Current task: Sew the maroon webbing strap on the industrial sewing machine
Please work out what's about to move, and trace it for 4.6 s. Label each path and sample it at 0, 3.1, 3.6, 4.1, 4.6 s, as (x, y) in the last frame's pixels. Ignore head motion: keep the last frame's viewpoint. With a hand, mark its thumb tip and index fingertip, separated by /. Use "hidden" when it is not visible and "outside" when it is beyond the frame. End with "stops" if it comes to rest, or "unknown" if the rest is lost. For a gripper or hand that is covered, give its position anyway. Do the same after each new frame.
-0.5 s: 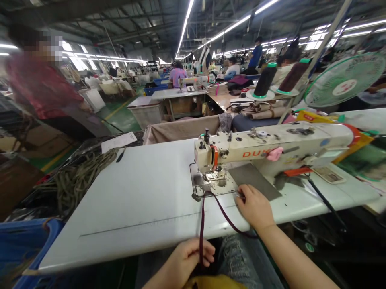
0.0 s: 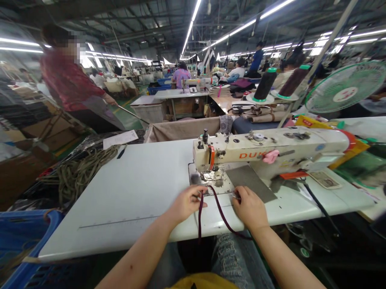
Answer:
maroon webbing strap: (207, 188) (200, 194) (201, 195) (193, 186) (176, 181)
pink thread snips: (236, 195) hidden hidden (337, 155) (215, 191)
left hand: (207, 204)/(207, 190) (199, 189)/(204, 189) (201, 189)/(206, 194) (190, 181)/(193, 183) (172, 176)/(174, 177)

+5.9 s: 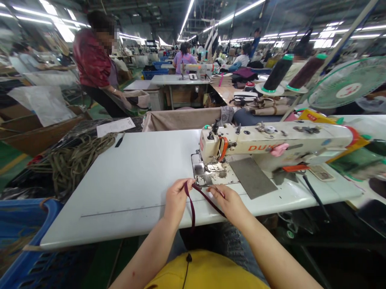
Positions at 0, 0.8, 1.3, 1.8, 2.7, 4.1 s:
maroon webbing strap: (192, 185) (195, 189) (194, 190) (194, 191) (195, 193) (206, 202)
pink thread snips: (212, 189) (220, 199) (215, 198) (208, 199) (217, 195) (265, 156)
left hand: (192, 180)/(195, 180) (198, 182)/(200, 187) (197, 183)/(198, 188) (199, 184)/(199, 190) (200, 185)/(199, 191) (211, 201)/(209, 201)
right hand: (210, 189)/(207, 194) (211, 199)/(212, 203) (214, 199)/(212, 200) (212, 199)/(215, 209) (219, 196)/(218, 201) (224, 199)/(214, 192)

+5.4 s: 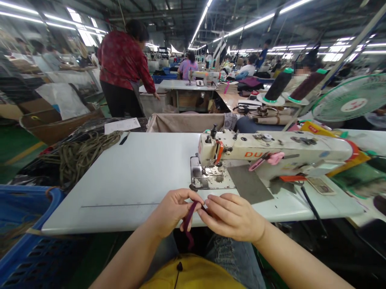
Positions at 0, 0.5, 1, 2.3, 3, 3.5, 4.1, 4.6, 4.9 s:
maroon webbing strap: (195, 205) (189, 193) (192, 186) (189, 183) (198, 167) (199, 170) stops
left hand: (204, 202)/(201, 204) (192, 185)/(193, 193) (196, 180)/(194, 187) (185, 176)/(186, 164) (196, 161)/(198, 163) (199, 166)/(201, 164) (199, 163)/(201, 165) stops
right hand: (211, 216)/(197, 220) (212, 233)/(203, 223) (221, 231)/(210, 218) (207, 214)/(199, 205) (207, 190)/(202, 182) (206, 190)/(203, 180) (208, 191)/(203, 183) (206, 190)/(203, 181) (206, 190)/(203, 179)

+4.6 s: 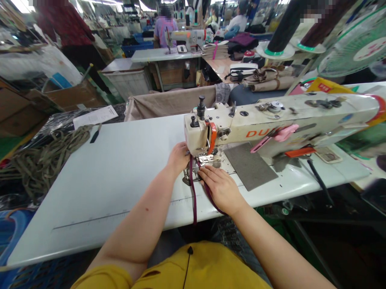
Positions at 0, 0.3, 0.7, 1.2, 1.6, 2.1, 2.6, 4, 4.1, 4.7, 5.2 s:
maroon webbing strap: (192, 160) (193, 160) (192, 161) (192, 161) (192, 161) (190, 160) (180, 148) (181, 164) (181, 162) (186, 163) (187, 163)
right hand: (202, 182)/(197, 172) (202, 181)/(197, 169) (202, 180)/(198, 169) (205, 183)/(197, 175) (204, 183)/(199, 176) (203, 182)/(199, 174) (203, 182)/(199, 173) (204, 181)/(200, 173) (204, 182)/(200, 173) (244, 167)/(246, 163) (262, 143)/(257, 145)

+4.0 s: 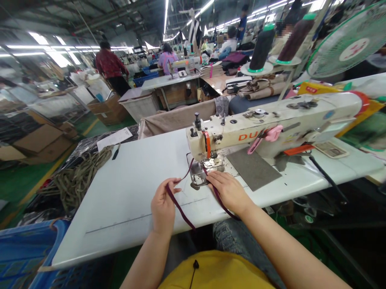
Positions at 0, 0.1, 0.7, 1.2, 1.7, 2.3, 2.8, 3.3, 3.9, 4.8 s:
maroon webbing strap: (188, 171) (188, 169) (192, 169) (193, 170) (197, 167) stops
pink thread snips: (256, 143) (256, 143) (256, 143) (256, 146) (224, 191) (203, 209) (202, 206) (218, 188) (261, 147) (260, 144)
loose piece of dark thread: hidden hidden hidden hidden hidden hidden (192, 211) (161, 193) (146, 195) (122, 199)
left hand: (172, 182)/(176, 180) (165, 182)/(171, 181) (163, 186)/(166, 189) (194, 211)/(186, 193) (189, 220)/(194, 215) (191, 213)/(192, 218) (194, 214)/(194, 220) (160, 195)/(160, 195) (152, 194)/(139, 187) (208, 219)/(213, 214)
right hand: (209, 185)/(205, 177) (209, 185)/(205, 178) (244, 169)/(247, 165) (253, 145)/(252, 147) (224, 187)/(223, 192) (205, 211)/(207, 212) (202, 208)/(205, 210) (222, 191)/(222, 195) (256, 150)/(257, 145) (221, 186)/(210, 183)

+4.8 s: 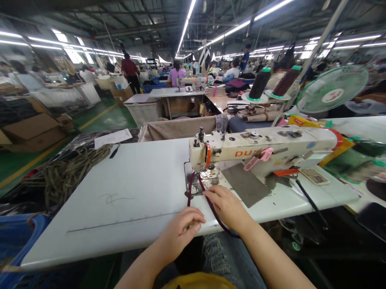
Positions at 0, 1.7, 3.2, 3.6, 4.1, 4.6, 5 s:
maroon webbing strap: (194, 175) (191, 169) hidden hidden (194, 172) (192, 169) (189, 165)
left hand: (199, 228)/(204, 225) (205, 269)/(210, 266) unknown
right hand: (214, 198)/(204, 193) (203, 199)/(199, 191) unknown

